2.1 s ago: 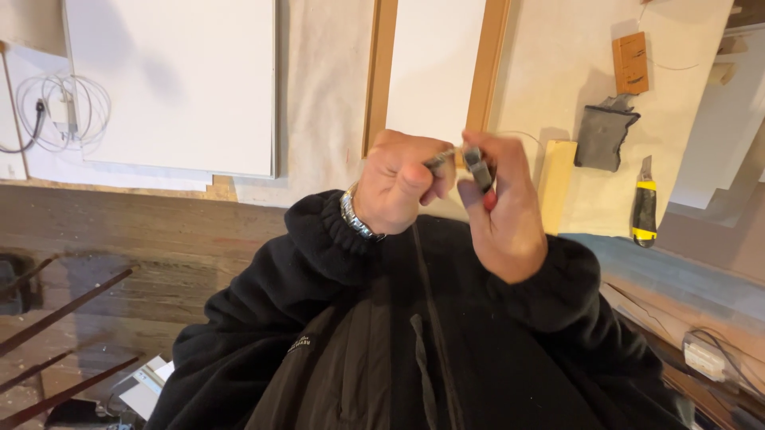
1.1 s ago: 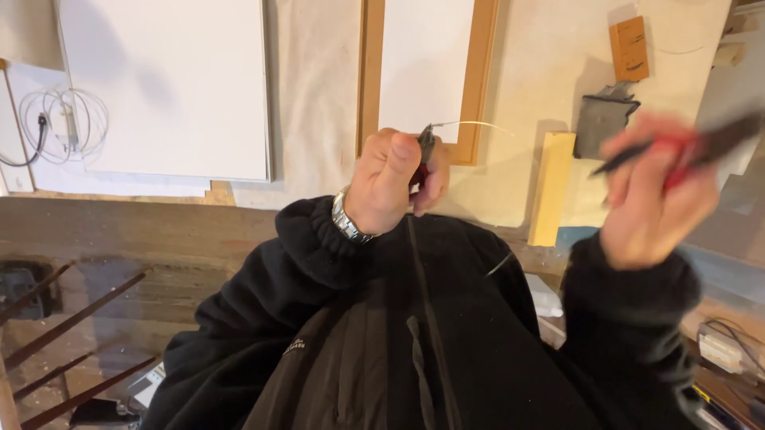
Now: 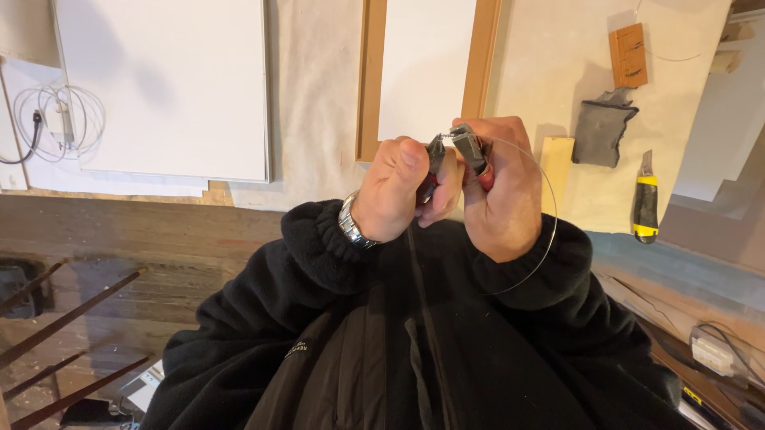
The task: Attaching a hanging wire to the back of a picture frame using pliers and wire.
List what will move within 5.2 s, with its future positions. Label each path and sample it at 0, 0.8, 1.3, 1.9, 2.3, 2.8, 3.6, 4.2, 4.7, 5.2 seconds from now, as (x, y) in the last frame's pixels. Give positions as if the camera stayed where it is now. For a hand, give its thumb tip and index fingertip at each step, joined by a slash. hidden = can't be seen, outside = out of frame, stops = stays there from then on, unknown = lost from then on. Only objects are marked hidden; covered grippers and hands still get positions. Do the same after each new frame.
small red-handled pliers: (432, 167) (437, 179) (426, 169) (418, 145) (395, 157) (322, 110) (312, 103) stops
large red and black pliers: (475, 156) (477, 162) (490, 148) (547, 173) stops
thin metal hanging wire: (550, 191) (557, 188) (452, 131) (509, 148) (477, 233) (400, 147) (437, 105) (436, 108) (422, 139) (424, 138)
left hand: (409, 140)/(429, 210) (414, 155)/(434, 218) (399, 141)/(426, 208) (406, 133)/(416, 188) (415, 165)/(397, 188) (321, 118)/(314, 116) (340, 155)/(342, 155) (366, 133)/(355, 142) stops
right hand: (464, 160)/(460, 129) (453, 158)/(465, 148) (477, 148)/(492, 110) (540, 147)/(551, 126) (416, 137)/(414, 131) (416, 146)/(412, 144) (375, 132)/(385, 131) (385, 138)/(395, 134) (487, 149)/(500, 146) (492, 150)/(504, 149)

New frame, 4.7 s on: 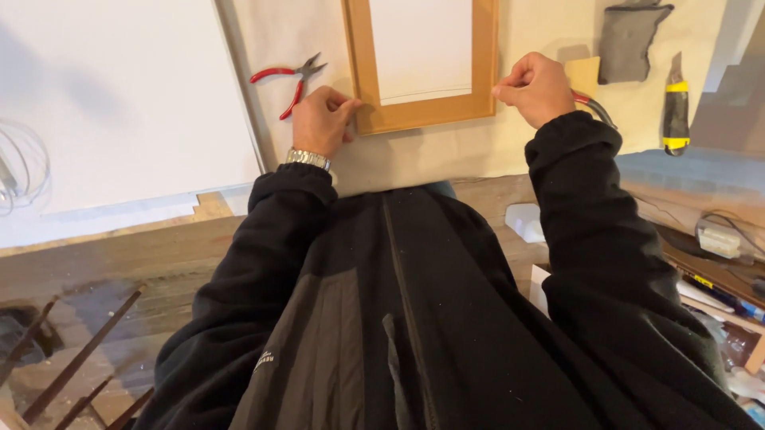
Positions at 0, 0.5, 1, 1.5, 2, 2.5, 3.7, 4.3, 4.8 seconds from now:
small red-handled pliers: (293, 80) (293, 80) (293, 80) (293, 80) (293, 80) (293, 80) (498, 138) (567, 159) (567, 168)
thin metal hanging wire: (424, 92) (426, 90) (427, 87) (426, 87) (369, 90) (273, 77) (321, 181) (349, 196) (351, 204)
left hand: (360, 101)/(349, 108) (358, 101)/(348, 108) (358, 100)/(348, 109) (359, 98)/(347, 109) (319, 86)/(345, 96) (269, 102)/(288, 106) (478, 134)/(485, 123) (521, 157)/(540, 153) (527, 172)/(539, 163)
right hand: (497, 89)/(513, 82) (502, 88)/(516, 84) (502, 85)/(516, 82) (504, 82)/(511, 82) (388, 75)/(408, 70) (324, 82)/(309, 44) (494, 123)/(468, 132) (534, 151)/(522, 128) (525, 162)/(523, 140)

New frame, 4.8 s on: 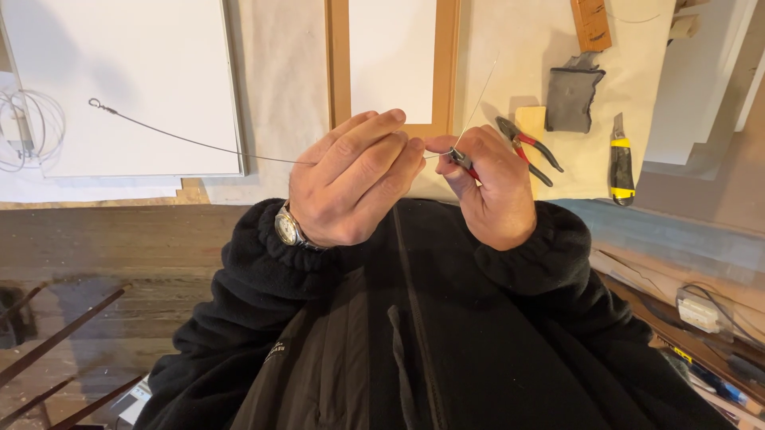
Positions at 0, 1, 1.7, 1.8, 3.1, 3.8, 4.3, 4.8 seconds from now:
small red-handled pliers: (466, 165) (458, 171) (450, 185) (450, 186) (455, 152) (460, 143) (450, 144) (447, 144)
thin metal hanging wire: (275, 160) (299, 153) (315, 106) (396, 158) (377, 85) (261, 63) (284, 22) (266, 46)
left hand: (412, 148)/(416, 138) (440, 168)/(430, 145) (408, 157)/(434, 135) (409, 169)/(435, 145) (416, 160)/(393, 158) (429, 130)/(442, 102) (429, 133)/(432, 113) (425, 137)/(433, 111)
right hand: (437, 159)/(433, 139) (440, 171)/(446, 156) (431, 183)/(442, 182) (431, 188)/(435, 175) (434, 156)/(436, 167) (454, 158)/(440, 174) (440, 159)/(414, 167) (437, 159)/(409, 167)

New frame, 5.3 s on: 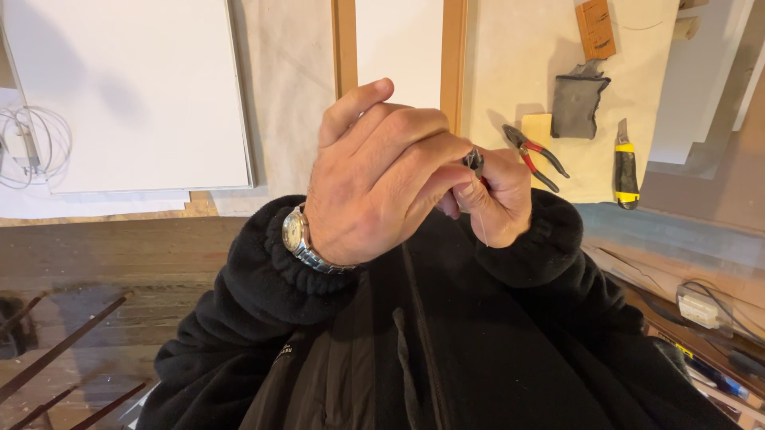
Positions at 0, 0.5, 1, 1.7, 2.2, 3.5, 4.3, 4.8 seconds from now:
small red-handled pliers: (473, 165) (478, 175) (477, 159) (475, 151) (474, 149) (463, 157) (466, 150) (469, 154)
thin metal hanging wire: (471, 165) (474, 108) (285, 88) (449, 170) (303, 66) (251, 99) (457, 131) (286, 81)
left hand: (461, 166)/(460, 146) (475, 162)/(464, 151) (461, 163)/(467, 116) (435, 135)/(457, 118) (466, 146)/(458, 136) (435, 152)/(440, 131) (446, 133)/(445, 111) (434, 136)/(438, 125)
right hand: (465, 184)/(443, 189) (466, 197)/(436, 184) (488, 174)/(458, 201) (479, 160)/(473, 186) (473, 159)/(471, 184) (466, 162)/(466, 190) (487, 146)/(465, 194) (474, 156)/(473, 196)

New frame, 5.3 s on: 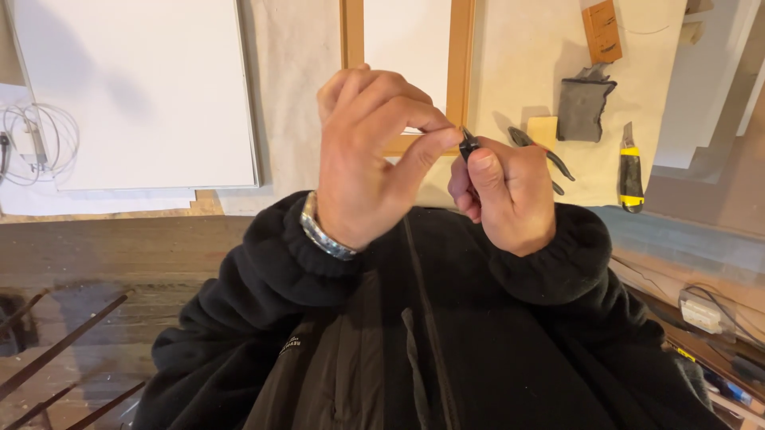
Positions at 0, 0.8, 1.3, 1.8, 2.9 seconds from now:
small red-handled pliers: (469, 149) (465, 154) (471, 162) (478, 156) (472, 168)
thin metal hanging wire: (459, 130) (439, 162) (456, 155) (473, 139) (447, 164)
left hand: (465, 134)/(441, 129) (449, 146)/(438, 137) (439, 155)/(446, 132) (464, 132)/(449, 119) (428, 163)/(446, 137)
right hand: (478, 153)/(465, 194) (466, 155)/(477, 180) (480, 163)/(473, 204) stops

